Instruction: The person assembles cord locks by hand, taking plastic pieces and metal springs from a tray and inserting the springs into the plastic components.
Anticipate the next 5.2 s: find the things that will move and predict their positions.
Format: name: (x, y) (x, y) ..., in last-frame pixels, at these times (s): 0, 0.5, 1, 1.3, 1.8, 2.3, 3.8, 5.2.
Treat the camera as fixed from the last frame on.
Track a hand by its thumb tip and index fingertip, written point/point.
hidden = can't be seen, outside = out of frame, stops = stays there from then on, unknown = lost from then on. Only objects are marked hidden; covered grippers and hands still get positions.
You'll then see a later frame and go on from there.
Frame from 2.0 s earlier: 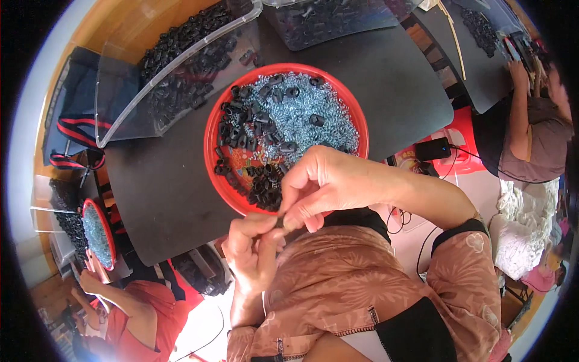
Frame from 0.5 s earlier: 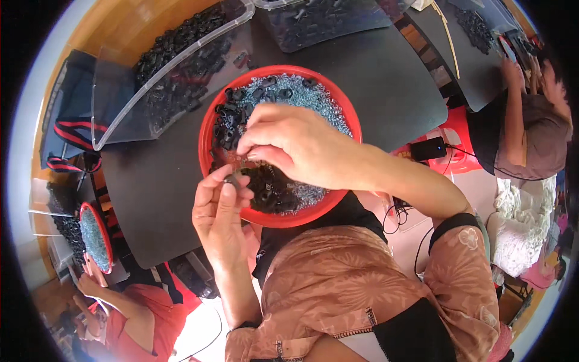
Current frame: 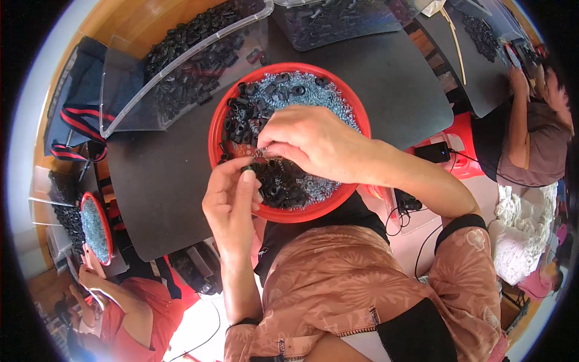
black cord lock body: (248, 169) hidden hidden hidden hidden hidden (269, 173) (248, 220)
tangled metal springs: (260, 154) (276, 152) (272, 158) (277, 153) (300, 129) (272, 153) (279, 164) hidden
left hand: (249, 172)/(248, 161) (273, 163)/(274, 157) (267, 168)/(263, 162) (263, 156)/(275, 162) (260, 155)/(269, 160) (264, 158)/(270, 160) (272, 177)/(254, 153) (247, 226)/(245, 214)
right hand: (274, 153)/(272, 146) (287, 169)/(279, 146) (280, 159)/(287, 149) (291, 154)/(289, 144) (310, 135)/(307, 127) (283, 158)/(284, 145) (286, 158)/(292, 155) (263, 167)/(267, 163)

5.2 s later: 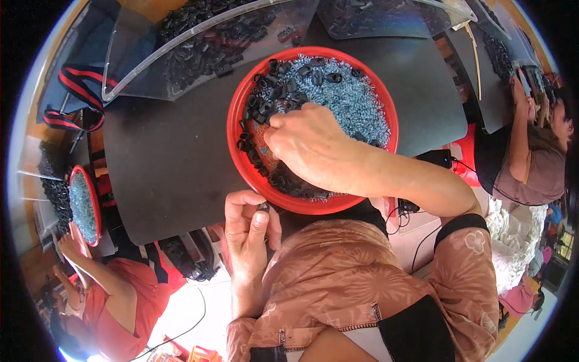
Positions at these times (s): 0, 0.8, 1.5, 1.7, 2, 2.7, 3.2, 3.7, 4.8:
black cord lock body: (263, 207) (276, 199) (285, 206) (292, 209) (296, 208) (142, 154) hidden hidden hidden
black cord lock plunger: hidden (283, 192) (297, 202) (299, 204) hidden hidden hidden hidden hidden
black cord lock body: hidden hidden hidden hidden hidden hidden (298, 155) (253, 162) (284, 174)
left hand: (262, 214)/(259, 201) (273, 203)/(269, 197) (283, 211)/(278, 202) (287, 214)/(281, 206) (289, 213)/(286, 208) (127, 138)/(130, 134) (294, 159)/(302, 145) (249, 163)/(253, 150) (280, 180)/(277, 162)
right hand: (281, 152)/(286, 148) (294, 195)/(286, 187) (307, 206)/(303, 198) (312, 208)/(310, 200) (311, 211)/(314, 203) (338, 218)/(340, 217) (360, 177)/(363, 174) (309, 158)/(317, 152) (310, 172)/(316, 160)

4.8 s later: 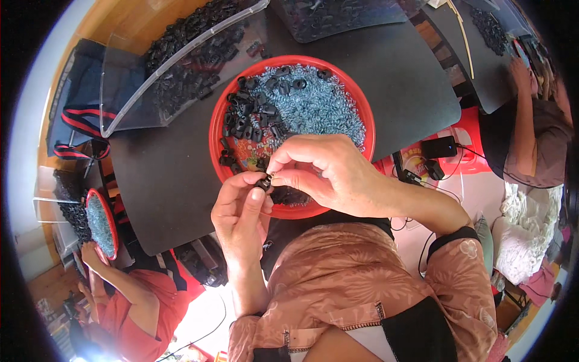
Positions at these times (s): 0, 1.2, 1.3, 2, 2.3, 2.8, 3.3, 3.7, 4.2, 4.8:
black cord lock body: (262, 184) (266, 217) (261, 217) (264, 216) (265, 204) (271, 197) (270, 193) (271, 192) (285, 209) (269, 213)
small metal spring: (271, 176) hidden hidden (266, 215) hidden hidden hidden hidden hidden hidden
black cord lock plunger: hidden hidden hidden (260, 162) (262, 166) (267, 175) (272, 186) (279, 186) hidden hidden
left hand: (258, 189)/(255, 173) (264, 217)/(257, 210) (261, 220)/(256, 213) (261, 220)/(259, 213) (261, 205)/(262, 193) (268, 196)/(271, 188) (268, 195)/(264, 180) (270, 197)/(262, 188) (282, 214)/(274, 208) (261, 213)/(247, 208)
right hand: (280, 180)/(284, 168) (297, 233)/(272, 208) (296, 240)/(265, 220) (270, 162)/(275, 159) (276, 197)/(278, 189) (281, 201)/(262, 189) (291, 193)/(285, 182) (289, 193)/(287, 183) (299, 213)/(299, 209) (298, 225)/(300, 223)

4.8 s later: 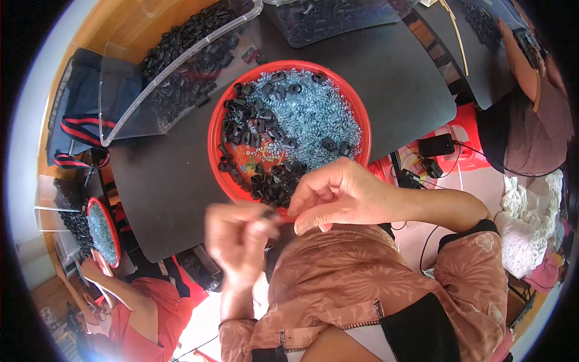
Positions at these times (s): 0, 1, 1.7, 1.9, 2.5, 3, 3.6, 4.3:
black cord lock body: hidden (252, 170) (253, 164) hidden hidden hidden (234, 165) hidden
tangled metal springs: hidden hidden (276, 148) (272, 153) (265, 149) (271, 150) (279, 154) (310, 146)
left hand: (261, 216)/(248, 211) (257, 173)/(246, 170) (256, 167)/(251, 159) (266, 165)/(262, 152) (259, 158)/(260, 154) (263, 162)/(267, 150) (233, 162)/(240, 143) (281, 169)/(275, 161)
right hand: (298, 226)/(300, 225) (260, 147)/(264, 142) (285, 146)/(289, 138) (284, 153)/(283, 146) (295, 154)/(284, 139) (284, 152)/(286, 146) (295, 155)/(290, 146) (323, 147)/(320, 138)

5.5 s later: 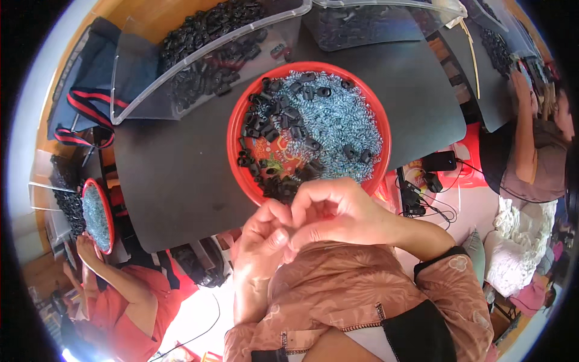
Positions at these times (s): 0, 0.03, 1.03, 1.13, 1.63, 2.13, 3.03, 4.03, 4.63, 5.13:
black cord lock body: hidden hidden (248, 203) (249, 201) (262, 202) (280, 201) (213, 140) hidden hidden hidden
black cord lock plunger: hidden hidden (253, 173) (252, 187) (271, 194) (287, 193) hidden hidden hidden hidden
left hand: (276, 227)/(279, 215) (280, 235)/(285, 221) (240, 205)/(243, 198) (241, 204)/(242, 196) (260, 204)/(254, 200) (277, 206)/(266, 200) (195, 142)/(188, 138) (269, 151)/(267, 141) (239, 148)/(240, 135) (244, 160)/(242, 157)
right hand: (296, 236)/(301, 223) (296, 242)/(302, 229) (267, 178)/(268, 170) (262, 198)/(260, 186) (284, 206)/(281, 193) (300, 200)/(294, 191) (312, 188)/(311, 185) (281, 130)/(285, 125) (278, 130)/(282, 125) (283, 135)/(284, 125)

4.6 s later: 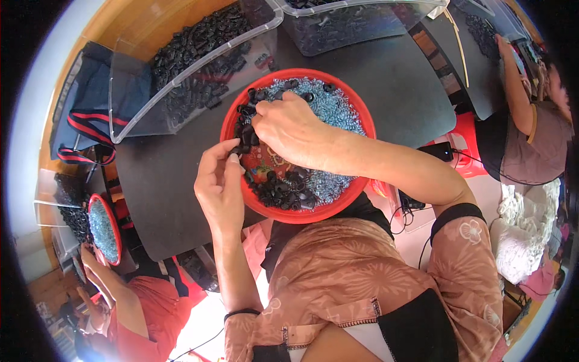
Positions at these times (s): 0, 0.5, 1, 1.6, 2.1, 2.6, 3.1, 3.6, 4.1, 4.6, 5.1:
black cord lock body: (235, 151) hidden hidden hidden hidden hidden hidden hidden (255, 171) (260, 171) (283, 201)
tangled metal springs: hidden hidden hidden (260, 152) (266, 153) (272, 159) (269, 161) (276, 159) (266, 156) (271, 165) hidden
left hand: (232, 156)/(232, 143) (237, 167)/(235, 164) (242, 168)/(239, 164) (254, 158)/(250, 150) (255, 157)/(258, 154) (246, 158)/(253, 161) (248, 158)/(253, 164) (238, 155)/(249, 168) (240, 156)/(262, 151) (252, 175)/(248, 155) (284, 205)/(277, 178)
right hand: (268, 135)/(272, 131) (274, 140)/(273, 130) (269, 138)/(272, 130) (275, 154)/(278, 143) (278, 152)/(284, 149) (286, 156)/(291, 146) (280, 158)/(284, 148) (285, 160)/(283, 148) (280, 159)/(284, 152) (284, 170)/(287, 162) (294, 199)/(290, 193)

